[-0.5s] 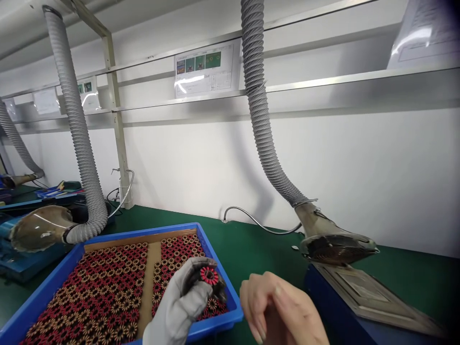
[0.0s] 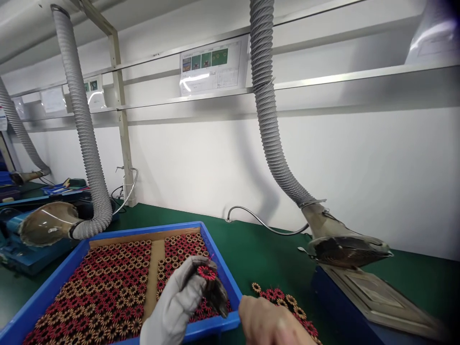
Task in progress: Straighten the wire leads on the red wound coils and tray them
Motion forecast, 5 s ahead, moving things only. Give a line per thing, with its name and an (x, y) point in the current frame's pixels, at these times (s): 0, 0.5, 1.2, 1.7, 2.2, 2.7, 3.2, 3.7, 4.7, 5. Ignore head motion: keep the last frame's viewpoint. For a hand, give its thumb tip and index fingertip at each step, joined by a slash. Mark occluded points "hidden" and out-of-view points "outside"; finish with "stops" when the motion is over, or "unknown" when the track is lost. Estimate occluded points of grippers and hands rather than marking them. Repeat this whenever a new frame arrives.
red wound coil: (207, 273) (234, 301) (244, 303) (240, 292) (243, 296) (247, 288) (247, 290) (249, 290) (250, 303) (255, 309)
left hand: (202, 272)/(208, 262) (248, 321)/(243, 294) (256, 316)/(247, 292) (253, 303)/(242, 290) (248, 300)/(242, 287) (246, 287)/(245, 275) (241, 288)/(242, 276) (240, 289)/(243, 276) (265, 313)/(254, 304) (278, 326)/(258, 310)

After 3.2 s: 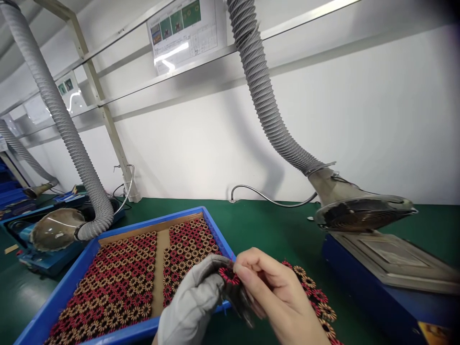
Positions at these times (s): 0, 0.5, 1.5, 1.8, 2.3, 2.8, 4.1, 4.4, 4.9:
red wound coil: (229, 276) (231, 275) (231, 289) (237, 295) (228, 284) (228, 278) (226, 281) (215, 273) (235, 293)
left hand: (220, 274)/(227, 260) (221, 276)/(228, 261) (245, 299)/(239, 288) (259, 312)/(242, 295) (226, 287)/(235, 272) (228, 277)/(240, 266) (238, 287)/(241, 268) (223, 280)/(228, 264) (255, 314)/(241, 300)
right hand: (237, 261)/(240, 287) (236, 256)/(240, 283) (228, 272)/(227, 296) (248, 255)/(249, 281) (234, 277)/(236, 294) (231, 267)/(239, 297) (234, 274)/(234, 292) (231, 272)/(246, 299) (230, 276)/(233, 303)

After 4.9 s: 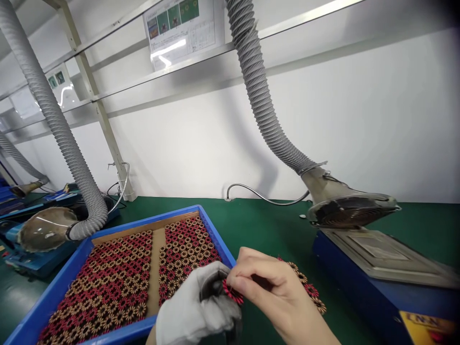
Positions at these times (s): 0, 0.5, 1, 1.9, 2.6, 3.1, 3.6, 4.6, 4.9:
red wound coil: (232, 290) (223, 278) (221, 274) (226, 273) (229, 279) (227, 278) (228, 279) (228, 287) (226, 287)
left hand: (252, 311)/(238, 297) (244, 292)/(232, 272) (245, 287)/(229, 271) (223, 279)/(229, 265) (224, 279)/(231, 267) (219, 281)/(224, 266) (216, 280)/(225, 264) (216, 288)/(228, 274) (219, 289)/(230, 275)
right hand: (228, 273)/(230, 301) (230, 273)/(229, 292) (227, 267)/(235, 292) (231, 260)/(239, 288) (231, 265)/(240, 295) (229, 260)/(238, 291) (232, 262)/(240, 292) (231, 272)/(233, 300) (229, 277)/(240, 308)

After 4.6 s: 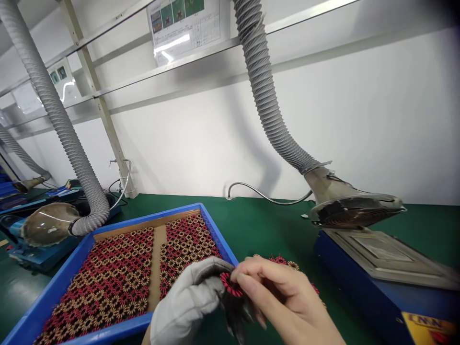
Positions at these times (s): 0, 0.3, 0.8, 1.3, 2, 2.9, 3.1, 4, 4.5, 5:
red wound coil: (231, 284) (229, 283) (232, 282) (231, 280) (233, 281) (228, 273) (217, 267) (236, 281) (242, 305) (223, 288)
left hand: (219, 284)/(231, 270) (222, 285)/(233, 271) (233, 279)/(238, 279) (229, 277)/(236, 271) (230, 280)/(232, 277) (232, 283)/(237, 263) (225, 277)/(227, 259) (253, 283)/(250, 285) (246, 289)/(246, 293) (238, 282)/(242, 292)
right hand: (234, 269)/(236, 296) (232, 274)/(243, 305) (233, 267)/(243, 299) (234, 264)/(243, 295) (231, 261)/(240, 293) (238, 265)/(240, 286) (236, 274)/(247, 303) (238, 280)/(239, 292) (248, 283)/(236, 293) (245, 270)/(251, 295)

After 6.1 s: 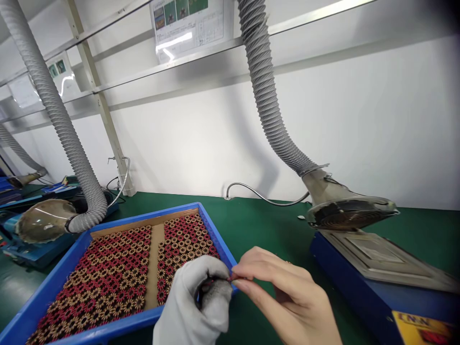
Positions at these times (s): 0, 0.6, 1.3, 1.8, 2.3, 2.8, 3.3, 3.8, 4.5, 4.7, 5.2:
red wound coil: (209, 285) (218, 288) (206, 280) (203, 281) (214, 282) (223, 284) (224, 282) (220, 286) (215, 290) (210, 284) (209, 284)
left hand: (218, 281)/(226, 284) (231, 292)/(231, 290) (214, 276)/(221, 283) (217, 278)/(221, 283) (233, 295)/(227, 279) (243, 298)/(230, 281) (254, 289)/(239, 287) (243, 279)/(237, 287) (220, 283)/(232, 292) (217, 279)/(229, 285) (215, 276)/(225, 283)
right hand: (234, 277)/(229, 282) (239, 275)/(247, 294) (249, 264)/(242, 277) (231, 273)/(221, 273) (242, 275)/(247, 301) (233, 270)/(229, 287) (234, 273)/(219, 282) (234, 279)/(233, 288) (253, 262)/(251, 284) (241, 275)/(230, 270) (234, 274)/(225, 277)

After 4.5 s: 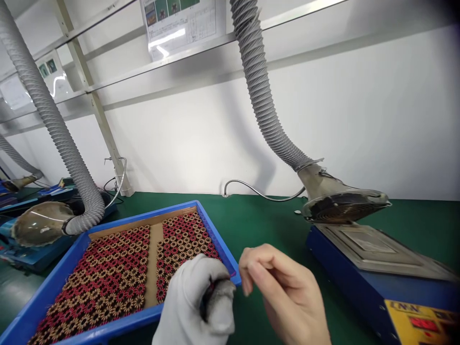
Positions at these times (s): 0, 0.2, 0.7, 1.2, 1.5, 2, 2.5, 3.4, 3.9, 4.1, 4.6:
red wound coil: (211, 287) (204, 282) (204, 281) (207, 286) (201, 281) hidden hidden (200, 281) hidden hidden hidden
left hand: (215, 280)/(227, 288) (212, 276)/(224, 281) (210, 273)/(220, 279) (210, 278)/(221, 284) (208, 274)/(218, 281) (209, 280)/(217, 285) (211, 278)/(220, 284) (202, 277)/(214, 278) (210, 275)/(218, 283) (202, 276)/(215, 279) (206, 278)/(218, 285)
right hand: (247, 258)/(244, 279) (235, 271)/(223, 267) (228, 271)/(219, 274) (232, 265)/(231, 279) (231, 269)/(221, 270) (227, 265)/(241, 301) (228, 269)/(233, 296) (228, 270)/(220, 274) (232, 262)/(241, 298) (232, 270)/(223, 278) (229, 274)/(222, 287)

